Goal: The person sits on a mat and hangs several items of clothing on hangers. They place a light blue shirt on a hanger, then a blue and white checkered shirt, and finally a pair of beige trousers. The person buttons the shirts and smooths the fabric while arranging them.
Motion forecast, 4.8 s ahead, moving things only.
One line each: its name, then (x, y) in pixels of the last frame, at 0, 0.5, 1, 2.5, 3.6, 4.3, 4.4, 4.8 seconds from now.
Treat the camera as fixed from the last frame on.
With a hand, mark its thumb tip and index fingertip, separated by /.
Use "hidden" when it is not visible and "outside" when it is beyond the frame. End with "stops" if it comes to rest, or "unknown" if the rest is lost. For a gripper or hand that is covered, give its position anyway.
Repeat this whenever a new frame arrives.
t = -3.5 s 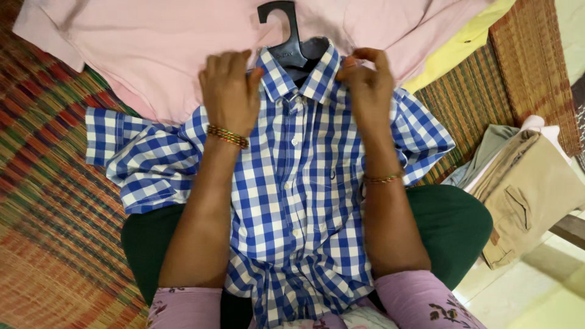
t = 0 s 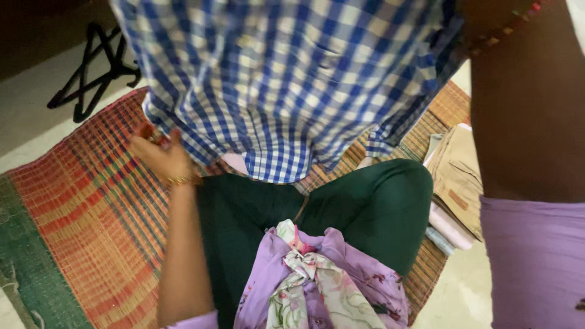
blue and white checkered shirt: (288, 73) (112, 67) (215, 69) (241, 66) (259, 68) (248, 64) (248, 66) (258, 77)
left hand: (174, 128)/(150, 126) (209, 155)/(144, 135) (228, 127)/(213, 118) (240, 122)/(238, 111) (276, 182)/(282, 169) (264, 126)/(217, 102) (262, 145)/(244, 107) (172, 129)/(179, 128)

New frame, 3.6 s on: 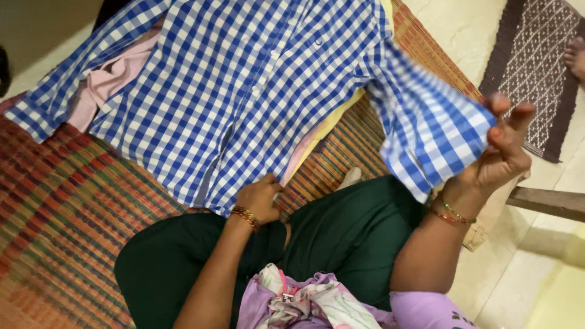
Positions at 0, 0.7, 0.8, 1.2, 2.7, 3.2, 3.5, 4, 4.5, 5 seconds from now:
blue and white checkered shirt: (251, 91) (237, 87) (236, 88) (247, 97) (254, 89) (248, 96) (246, 93) (250, 101) stops
left hand: (276, 206)/(280, 190) (263, 156)/(202, 132) (257, 170)/(235, 133) (146, 164)/(154, 160) (195, 120)/(198, 120) (119, 128)/(111, 129) (161, 106)/(153, 96) (194, 123)/(162, 102) (234, 131)/(205, 104) (235, 141)/(196, 105)
right hand: (486, 128)/(514, 102) (293, 153)/(291, 140) (288, 152)/(287, 140) (298, 146)/(296, 135) (259, 160)/(255, 147) stops

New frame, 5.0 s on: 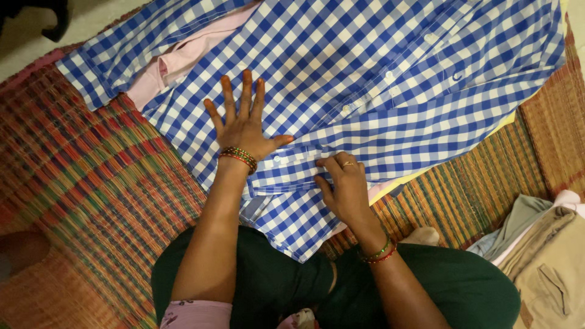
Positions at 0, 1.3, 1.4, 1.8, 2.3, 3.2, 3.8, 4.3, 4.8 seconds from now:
blue and white checkered shirt: (334, 101) (349, 69) (345, 64) (362, 70) (338, 57) outside stops
beige folded trousers: (550, 272) (550, 272) (550, 272) (550, 272) (550, 272) (550, 272) (547, 230) outside (478, 285)
left hand: (294, 141)/(259, 80) (155, 8)/outside (150, 11)/outside (190, 103)/(182, 79) (276, 177)/(256, 147) (416, 243)/(422, 225) (491, 242)/(480, 214) (527, 253)/(522, 237) (368, 238)/(393, 195)
right hand: (319, 178)/(318, 162) (321, 167)/(320, 150) (322, 166)/(321, 150) (320, 166)/(320, 149) (304, 172)/(308, 141) (427, 226)/(436, 207) (483, 227)/(512, 217) outside outside

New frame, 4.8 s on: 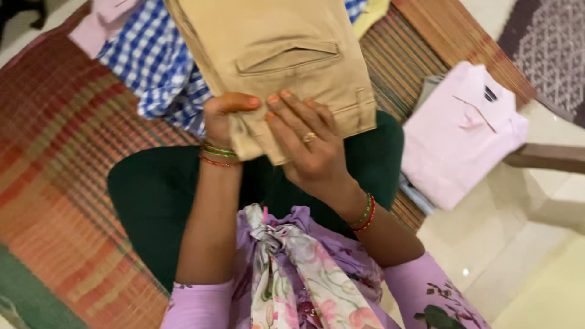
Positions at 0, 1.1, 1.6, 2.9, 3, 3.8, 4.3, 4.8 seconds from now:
beige folded trousers: (279, 59) (213, 76) (227, 82) (236, 102) stops
black plastic hanger: (13, 32) (13, 32) hidden hidden hidden outside (75, 35) (230, 35)
left hand: (250, 98)/(267, 70) (211, 113)/(183, 93) (224, 109)/(208, 92) (78, 52)/(69, 54) (64, 52)/(56, 54) (72, 53)/(70, 59) (64, 51)/(56, 31) (205, 87)/(205, 70)
right hand: (279, 137)/(268, 112) (208, 113)/(197, 97) (217, 119)/(205, 91) (141, 82)/(118, 55) (122, 75)/(97, 52) (77, 19)/(59, 10) outside (248, 48)/(242, 46)

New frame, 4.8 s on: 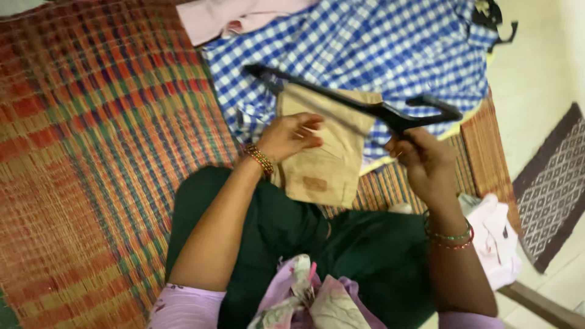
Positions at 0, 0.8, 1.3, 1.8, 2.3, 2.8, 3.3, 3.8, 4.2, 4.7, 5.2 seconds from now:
beige folded trousers: (324, 151) (309, 123) (319, 130) (321, 120) (345, 128) (323, 133) (319, 125) (334, 121) (340, 126) (337, 135) (342, 135)
black plastic hanger: (375, 111) (459, 174) (458, 177) (386, 181) (558, 191) (537, 189) (497, 181) (469, 190) (395, 186) (404, 163) (402, 177)
left hand: (320, 142)/(322, 121) (294, 165)/(303, 152) (302, 134)/(311, 129) (310, 135)/(305, 132) (332, 76)/(329, 70) (314, 186)/(329, 177) (308, 177)/(326, 155) (302, 134)/(298, 114) (311, 142)/(309, 132) (244, 134)/(242, 123) (346, 208)/(354, 201)
right hand: (402, 142)/(397, 137) (421, 149)/(417, 141) (412, 151)/(407, 150) (364, 164)/(363, 153) (454, 153)/(453, 149) (445, 158)/(443, 150) (428, 159)/(425, 151) (409, 161)/(405, 159) (359, 167)/(360, 158) (370, 148)/(373, 142) (366, 161)/(370, 155)

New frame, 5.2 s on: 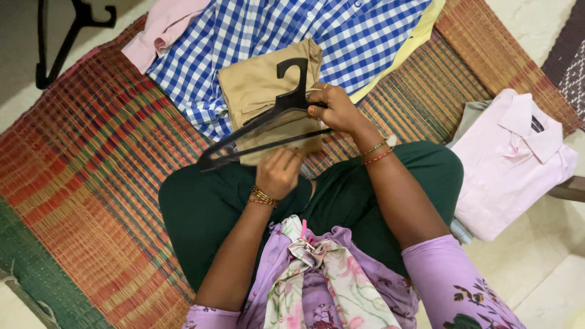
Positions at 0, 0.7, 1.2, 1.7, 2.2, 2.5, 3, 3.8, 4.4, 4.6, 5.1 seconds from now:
beige folded trousers: (265, 96) (269, 90) (264, 90) (267, 87) (263, 91) (262, 94) (264, 94) (264, 100) (264, 106) (261, 109) (259, 111)
black plastic hanger: (285, 108) (291, 123) (294, 122) (286, 116) (283, 106) (284, 107) (284, 105) (271, 116) (290, 103) (271, 109) (271, 112)
left hand: (298, 163)/(302, 153) (282, 150)/(286, 143) (286, 142)/(285, 145) (282, 140)/(281, 132) (277, 137)/(278, 124) (283, 137)/(280, 133) (280, 136)/(278, 133) (290, 149)/(288, 144) (280, 157)/(277, 152) (284, 158)/(281, 151) (294, 153)/(290, 140)
right hand: (310, 113)/(312, 106) (312, 127)/(314, 121) (316, 131)/(318, 124) (307, 122)/(303, 111) (305, 106)/(302, 97) (302, 117)/(303, 100) (300, 116)/(303, 100) (299, 118)/(295, 109) (318, 104)/(313, 91) (304, 111)/(297, 100) (297, 118)/(295, 109)

